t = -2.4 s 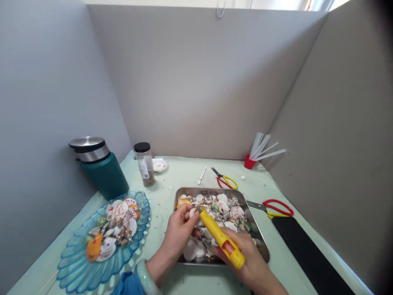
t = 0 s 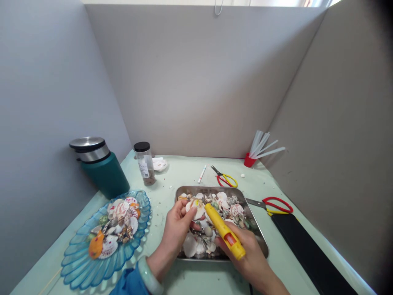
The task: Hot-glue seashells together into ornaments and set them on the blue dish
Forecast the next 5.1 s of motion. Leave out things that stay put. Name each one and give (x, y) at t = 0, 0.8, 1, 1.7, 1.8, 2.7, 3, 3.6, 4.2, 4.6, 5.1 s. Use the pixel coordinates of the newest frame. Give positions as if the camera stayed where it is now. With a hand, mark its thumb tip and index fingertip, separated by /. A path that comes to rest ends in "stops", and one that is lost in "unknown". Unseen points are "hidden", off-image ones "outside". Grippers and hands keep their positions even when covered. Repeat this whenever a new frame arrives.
yellow hot glue gun: (225, 231) (222, 234) (222, 234) (229, 216) (227, 215) (224, 203) stops
white seashell ornament with yellow spot: (196, 208) (196, 211) (196, 211) (193, 206) (193, 207) (204, 216) stops
left hand: (200, 206)/(194, 207) (203, 210)/(196, 212) (202, 209)/(195, 211) (195, 204)/(192, 204) (197, 205)/(193, 205) (208, 215)/(204, 210) (198, 204)/(204, 209) (200, 204)/(203, 210) (199, 206)/(202, 212) (200, 209)/(205, 214) (201, 210)/(205, 215)
right hand: (218, 239)/(215, 231) (216, 242)/(213, 235) (216, 241)/(213, 234) (227, 223)/(229, 210) (228, 224)/(229, 211) (214, 211)/(215, 219) (214, 213)/(217, 223) (213, 214)/(217, 225) (214, 216)/(215, 225) (217, 219)/(213, 219) (218, 220)/(212, 220)

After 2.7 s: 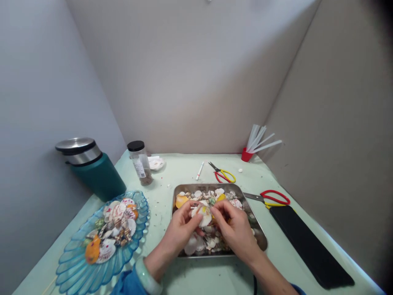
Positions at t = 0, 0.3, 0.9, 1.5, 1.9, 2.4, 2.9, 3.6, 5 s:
left hand: (206, 213)/(203, 208) (196, 202)/(202, 207) (198, 203)/(201, 209) (197, 205)/(200, 211) (198, 208)/(203, 213) (199, 208)/(203, 214) (195, 202)/(202, 207) (204, 214)/(204, 212) (202, 211)/(204, 210)
right hand: (213, 208)/(214, 217) (213, 211)/(216, 221) (211, 212)/(216, 222) (212, 214)/(214, 222) (216, 217)/(212, 217) (217, 218)/(211, 219) (213, 214)/(209, 208) (212, 217)/(208, 217) (212, 215)/(209, 212)

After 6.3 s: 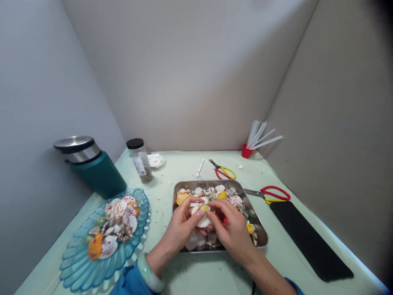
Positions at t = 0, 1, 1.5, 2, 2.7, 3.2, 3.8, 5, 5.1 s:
left hand: (206, 210)/(203, 202) (205, 210)/(201, 208) (205, 210)/(202, 209) (206, 211)/(204, 206) (205, 209)/(204, 208) (207, 211)/(206, 209) stops
right hand: (211, 213)/(208, 208) (209, 213)/(208, 215) (207, 214)/(207, 214) (209, 213)/(206, 211) (212, 211)/(212, 216) (213, 211)/(214, 218) (213, 211)/(215, 219) (216, 213)/(212, 216) (216, 212)/(212, 215)

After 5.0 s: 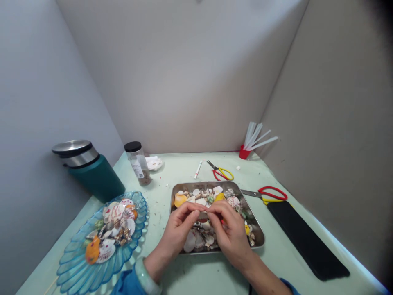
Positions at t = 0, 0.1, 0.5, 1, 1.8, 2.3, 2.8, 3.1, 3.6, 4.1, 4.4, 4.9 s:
left hand: (199, 211)/(203, 213) (199, 211)/(204, 213) (202, 213)/(202, 208) (204, 216)/(203, 215) (206, 217)/(207, 219) (207, 218)/(208, 222) (204, 216)/(207, 217) (204, 217)/(206, 222) (205, 217)/(205, 223) (201, 209)/(200, 207) (202, 212)/(203, 208) (200, 209)/(201, 214)

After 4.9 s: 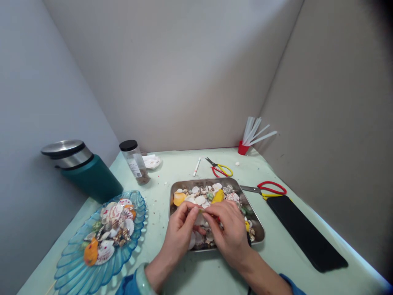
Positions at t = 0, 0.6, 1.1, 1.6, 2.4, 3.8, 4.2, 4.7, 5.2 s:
left hand: (199, 208)/(201, 212) (201, 209)/(201, 206) (202, 211)/(199, 213) (202, 211)/(201, 213) (202, 213)/(200, 216) (196, 206)/(196, 205) (200, 208)/(200, 206) (201, 207)/(199, 211) (201, 208)/(198, 213)

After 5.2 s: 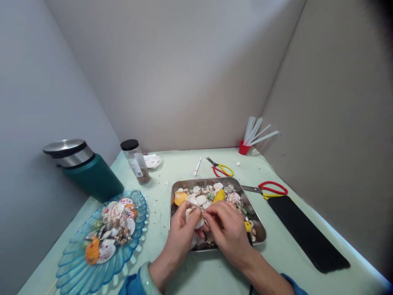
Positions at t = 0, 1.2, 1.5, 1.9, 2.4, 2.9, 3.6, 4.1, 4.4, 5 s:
yellow hot glue gun: (220, 197) (220, 197) (220, 197) (220, 197) (220, 197) (219, 212) (222, 211) (213, 218) (212, 219) (209, 220)
white seashell ornament with yellow spot: (196, 216) (198, 215) (197, 216) (197, 216) (198, 217) (190, 214) (187, 209) (184, 208) stops
left hand: (203, 207)/(199, 212) (203, 213)/(203, 217) (203, 213)/(202, 219) (202, 212)/(201, 219) (201, 208)/(200, 213) (193, 203)/(192, 204) (192, 200)/(190, 201) (190, 200)/(188, 202) stops
right hand: (208, 213)/(207, 218) (209, 215)/(211, 223) (209, 215)/(212, 224) (209, 215)/(212, 224) (208, 212)/(210, 221) (226, 219)/(226, 209) (215, 222)/(214, 212) (212, 225)/(211, 220) (212, 224)/(210, 220) (212, 227)/(207, 218)

